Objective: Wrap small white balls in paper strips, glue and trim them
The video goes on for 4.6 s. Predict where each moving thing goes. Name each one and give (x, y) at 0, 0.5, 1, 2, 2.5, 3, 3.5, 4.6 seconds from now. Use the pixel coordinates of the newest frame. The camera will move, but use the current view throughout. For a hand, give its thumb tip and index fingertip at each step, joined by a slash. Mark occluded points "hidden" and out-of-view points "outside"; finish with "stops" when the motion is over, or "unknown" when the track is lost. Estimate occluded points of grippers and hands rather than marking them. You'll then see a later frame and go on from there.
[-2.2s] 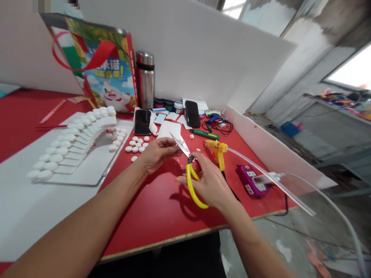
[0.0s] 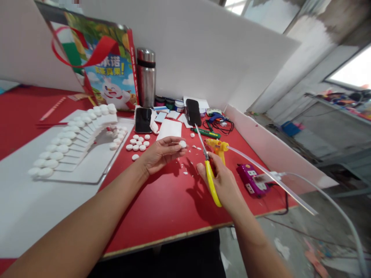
scissors with yellow and red handles: (207, 160) (199, 164) (195, 163) (194, 164) (205, 160) (199, 163) (201, 162) (198, 164)
right hand: (197, 164)/(203, 155) (187, 175)/(197, 157) (182, 173)/(195, 155) (185, 170)/(195, 158) (195, 167)/(202, 158) (186, 174)/(197, 156) (188, 171)/(197, 159) (185, 174)/(198, 154)

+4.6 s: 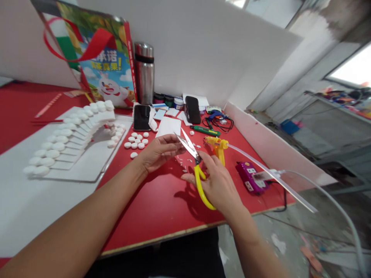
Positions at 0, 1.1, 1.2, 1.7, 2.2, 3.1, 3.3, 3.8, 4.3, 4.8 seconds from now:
scissors with yellow and red handles: (198, 161) (204, 158) (203, 156) (188, 154) stops
left hand: (182, 145)/(180, 140) (182, 147)/(183, 140) (181, 148)/(184, 139) (182, 145)/(181, 140) (178, 137)/(176, 143) (181, 141)/(176, 148) (181, 141)/(177, 148) (181, 140)/(177, 147) (184, 148)/(182, 145) (187, 144)/(182, 141)
right hand: (185, 172)/(197, 152) (194, 163)/(200, 158) (195, 160)/(201, 157) (187, 155)/(193, 155) (183, 144)/(179, 136) (182, 144)/(181, 146) (183, 144)/(181, 146) (180, 146)/(179, 144) (180, 146)/(181, 143) (183, 143)/(184, 143)

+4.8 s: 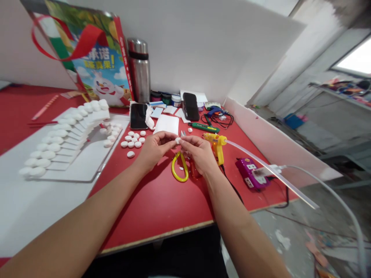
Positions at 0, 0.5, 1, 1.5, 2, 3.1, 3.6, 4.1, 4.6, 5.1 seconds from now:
left hand: (183, 141)/(178, 138) (180, 143)/(182, 142) (181, 141)/(178, 138) (181, 140)/(179, 140) (180, 138)/(178, 133) (178, 142)/(178, 135) (176, 138)/(176, 140) (175, 140)/(176, 142) stops
right hand: (179, 140)/(180, 141) (179, 142)/(180, 143) (179, 140)/(182, 141) (177, 141)/(180, 144) (176, 139)/(180, 140) (182, 139)/(177, 135) (179, 140)/(176, 138) (180, 140)/(177, 142) (182, 140)/(179, 140) (185, 165)/(192, 158)

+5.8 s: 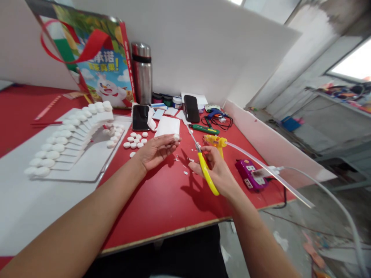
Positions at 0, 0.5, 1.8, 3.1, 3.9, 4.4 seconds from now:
scissors with yellow and red handles: (199, 151) (193, 157) (199, 148) (192, 155) stops
left hand: (174, 139)/(175, 136) (175, 141)/(175, 138) (177, 144)/(179, 136) stops
right hand: (191, 165)/(199, 152) (184, 172)/(195, 153) (192, 153)/(199, 148) (183, 169)/(193, 148) (183, 168)/(191, 154) (182, 170)/(192, 152)

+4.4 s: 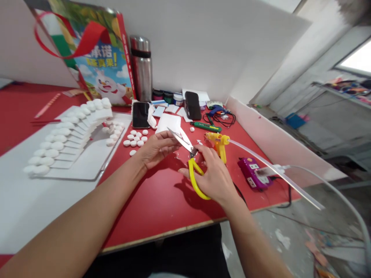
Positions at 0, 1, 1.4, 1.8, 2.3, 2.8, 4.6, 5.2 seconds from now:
scissors with yellow and red handles: (193, 154) (193, 156) (193, 156) (201, 149) (188, 156) stops
right hand: (182, 168)/(193, 150) (183, 167)/(192, 153) (185, 165)/(191, 154) (194, 158)/(199, 151) (183, 162)/(192, 158) (184, 135)/(183, 135) (194, 144)/(194, 152) (213, 144)/(214, 149)

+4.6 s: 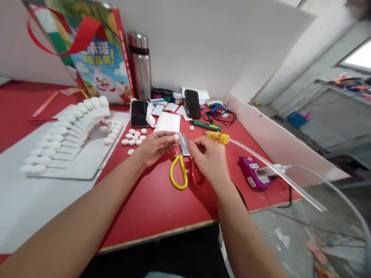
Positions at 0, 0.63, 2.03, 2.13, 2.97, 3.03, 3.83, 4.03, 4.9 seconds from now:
yellow hot glue gun: (220, 139) (219, 139) (204, 142) (204, 142) (205, 141) (205, 141) (204, 142) (204, 142) (221, 138)
right hand: (192, 142)/(193, 151) (213, 142)/(214, 148) (197, 147)/(195, 158) (197, 147)/(195, 158) (198, 147)/(196, 159) (198, 147)/(196, 159) (198, 148)/(197, 160) (198, 148)/(197, 160) (212, 141)/(218, 148)

